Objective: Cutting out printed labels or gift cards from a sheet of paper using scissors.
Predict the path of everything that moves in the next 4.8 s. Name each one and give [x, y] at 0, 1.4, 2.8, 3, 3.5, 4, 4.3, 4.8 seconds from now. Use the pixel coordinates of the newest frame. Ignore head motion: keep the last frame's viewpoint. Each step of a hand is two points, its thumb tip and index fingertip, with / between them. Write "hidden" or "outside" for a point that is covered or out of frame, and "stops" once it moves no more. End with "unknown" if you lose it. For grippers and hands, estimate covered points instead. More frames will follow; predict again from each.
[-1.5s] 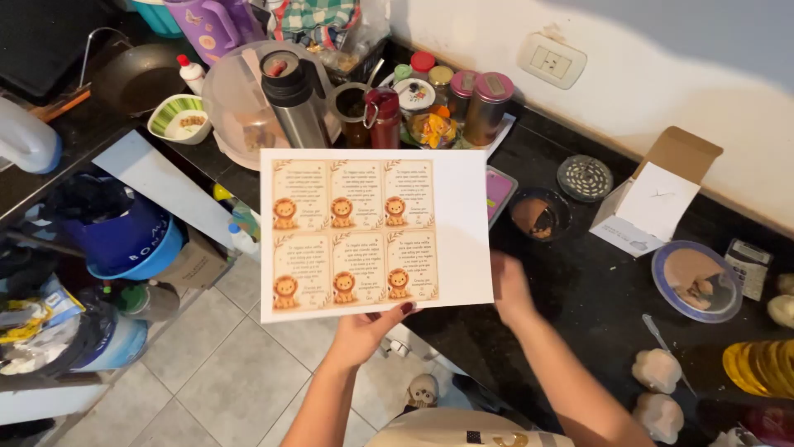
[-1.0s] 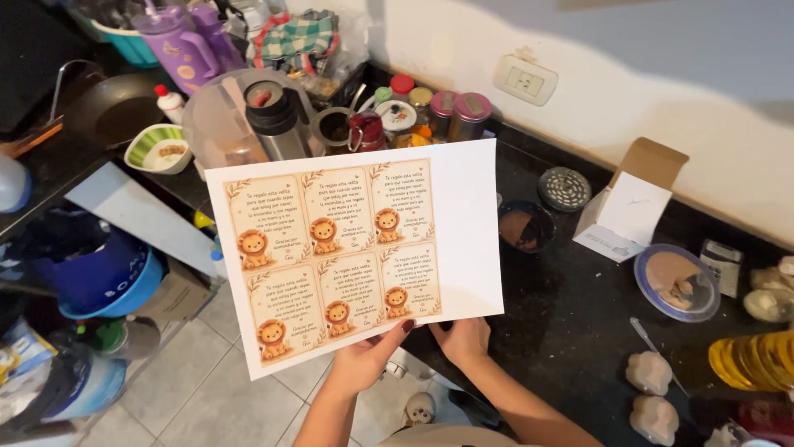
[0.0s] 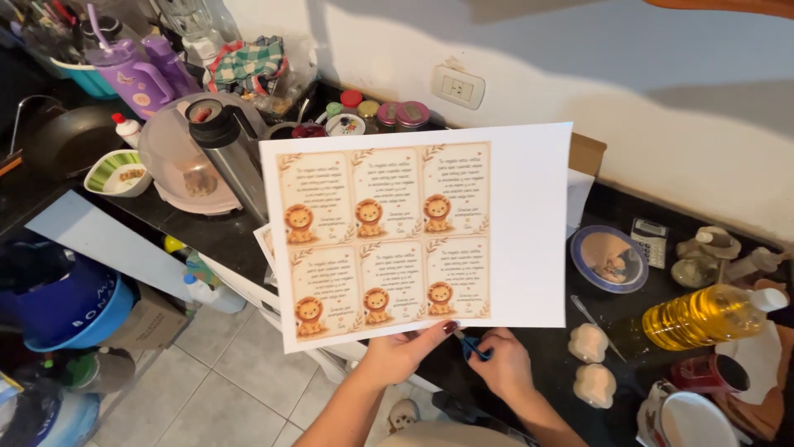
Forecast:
large sheet of printed lion cards: [416, 238] [441, 234] [436, 243] [436, 244] [436, 243] [434, 243] [433, 244] [439, 261]
blue-handled scissors: [468, 344] [702, 324] [552, 359] stops
left hand: [446, 330]/[449, 311] [484, 328]/[496, 317] [508, 347]/[514, 326] [507, 345]/[515, 325] [506, 344]/[513, 324] [503, 344]/[512, 329] [504, 344]/[511, 327] [505, 352]/[519, 345]
right hand: [473, 354]/[481, 350] [659, 350]/[656, 344] [548, 395]/[533, 369] [543, 395]/[534, 376] [537, 396]/[534, 381] [537, 398]/[536, 389] [534, 393]/[537, 393] [537, 385]/[523, 362]

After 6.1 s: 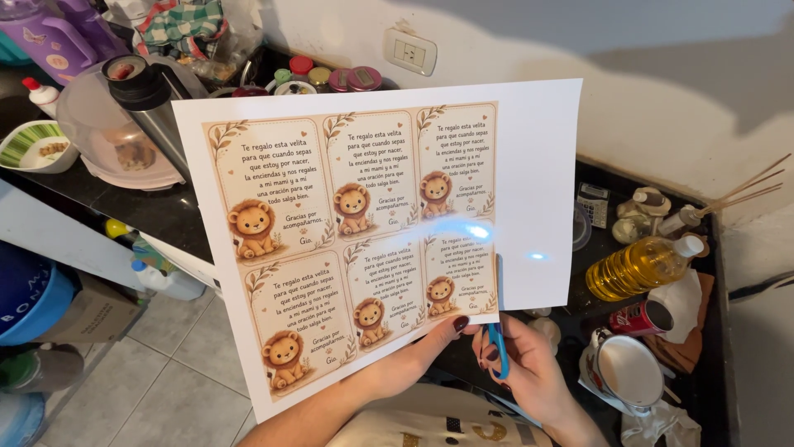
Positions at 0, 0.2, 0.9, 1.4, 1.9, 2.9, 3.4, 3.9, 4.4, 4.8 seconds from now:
large sheet of printed lion cards: [391, 236] [398, 236] [409, 239] [409, 239] [409, 235] [436, 254] [435, 260] [437, 261] [432, 258] [426, 256]
blue-handled scissors: [496, 328] [499, 331] [509, 326] [510, 325] [495, 341] [532, 276] [527, 303] [534, 271] [531, 266] [528, 263]
left hand: [455, 326]/[469, 322] [460, 330]/[473, 320] [460, 333]/[478, 323] [463, 335]/[481, 333] [432, 320]/[444, 311] [466, 347]/[481, 329] [457, 342]/[471, 321] [464, 343]/[478, 317] [462, 342]/[483, 336] [460, 346]/[478, 348]
right hand: [485, 345]/[470, 332] [492, 344]/[476, 330] [496, 342]/[486, 335] [496, 342]/[493, 342] [507, 375]/[490, 360] [505, 332]/[497, 299] [508, 326]/[495, 297] stops

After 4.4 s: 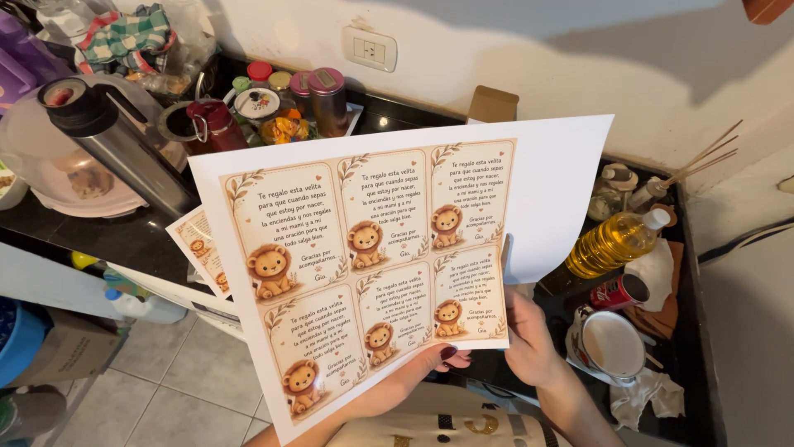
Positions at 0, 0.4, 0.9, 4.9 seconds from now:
blue-handled scissors: [506, 258] [503, 255] [500, 253] [521, 233]
right hand: [490, 316]/[476, 296] [486, 317]/[473, 298] [486, 318]/[470, 300] [492, 292]/[478, 271]

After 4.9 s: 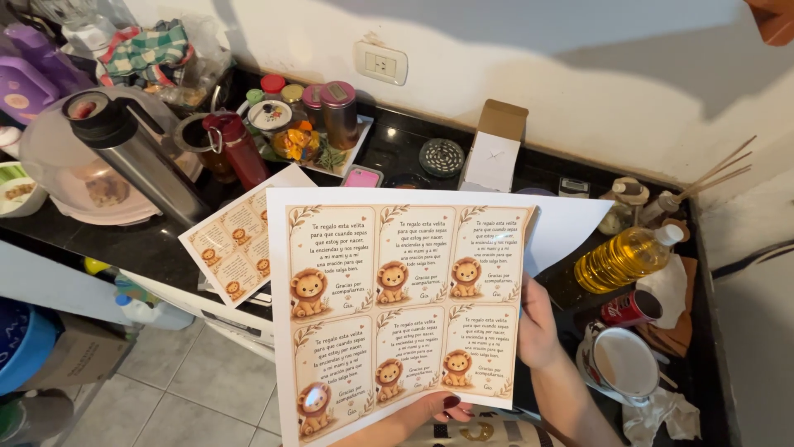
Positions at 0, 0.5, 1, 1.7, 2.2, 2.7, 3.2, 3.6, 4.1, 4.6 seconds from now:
large sheet of printed lion cards: hidden hidden hidden [311, 276] [348, 236] [308, 222] [327, 234] stops
blue-handled scissors: [530, 236] [514, 234] [494, 221] [471, 207] [480, 232] [507, 293] [470, 345] stops
right hand: [499, 294]/[487, 274] [485, 292]/[474, 273] [463, 275]/[450, 266] [462, 228]/[449, 227] [454, 254]/[470, 243] [504, 324]/[481, 298] [464, 386]/[458, 369] [466, 384]/[455, 364] stops

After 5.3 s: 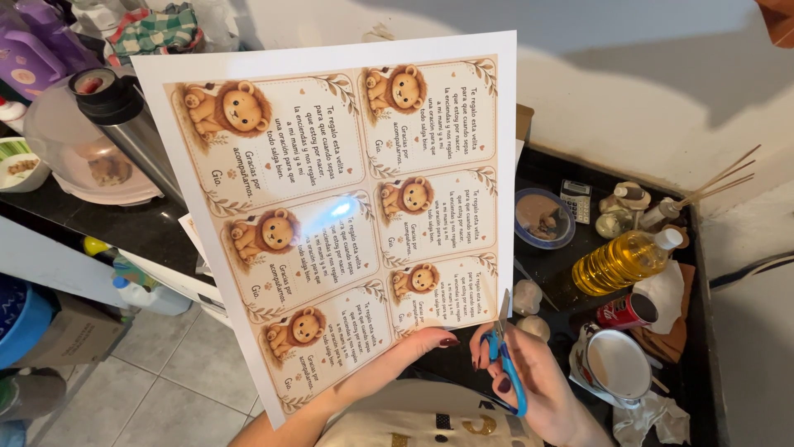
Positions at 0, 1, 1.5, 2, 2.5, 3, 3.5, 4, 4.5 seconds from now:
large sheet of printed lion cards: [354, 226] [348, 227] [370, 237] [368, 234] [376, 239] [376, 240] [379, 248] stops
blue-handled scissors: [501, 335] [499, 334] [507, 334] [504, 334] [515, 324] [513, 323] [521, 319] [516, 307] [516, 308]
left hand: [439, 337]/[453, 340] [437, 336]/[452, 338] [438, 342]/[453, 348] [439, 349]/[458, 354] [447, 359]/[465, 366] [446, 358]/[465, 366] [450, 365]/[470, 372] [452, 361]/[469, 362] [453, 362]/[470, 365]
right hand: [489, 374]/[485, 359] [483, 373]/[482, 366] [490, 367]/[486, 358] [489, 369]/[488, 364] [495, 355]/[487, 341] [494, 351]/[483, 342] [494, 348]/[486, 317] [496, 340]/[488, 326] [497, 338]/[488, 326]

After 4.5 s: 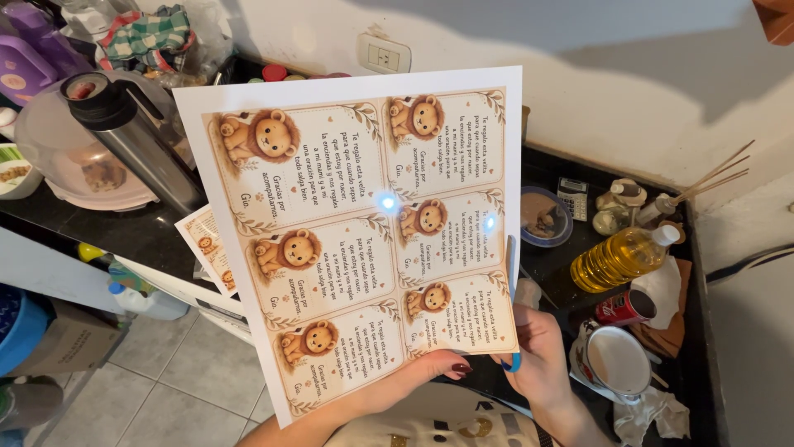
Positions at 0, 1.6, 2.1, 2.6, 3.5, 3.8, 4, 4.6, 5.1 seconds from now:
large sheet of printed lion cards: [370, 246] [365, 223] [375, 232] [377, 238] [377, 237] [376, 237] [382, 241] [383, 240] [389, 243]
blue-handled scissors: [512, 304] [508, 312] [492, 250] [489, 231] [488, 231] [488, 231] [494, 228] [493, 225] [497, 220]
left hand: [450, 359]/[467, 362] [422, 319]/[436, 318] [432, 358]/[444, 353] [452, 370]/[456, 364] [450, 359]/[454, 351] [449, 361]/[454, 352] [450, 365]/[454, 358] [459, 359]/[455, 361] [457, 364]/[453, 363]
right hand: [494, 334]/[485, 323] [520, 339]/[505, 352] [473, 304]/[457, 288] [470, 290]/[456, 273] [477, 300]/[469, 276] [473, 297]/[457, 284] [473, 291]/[459, 277] [476, 290]/[461, 279] [477, 285]/[461, 276]

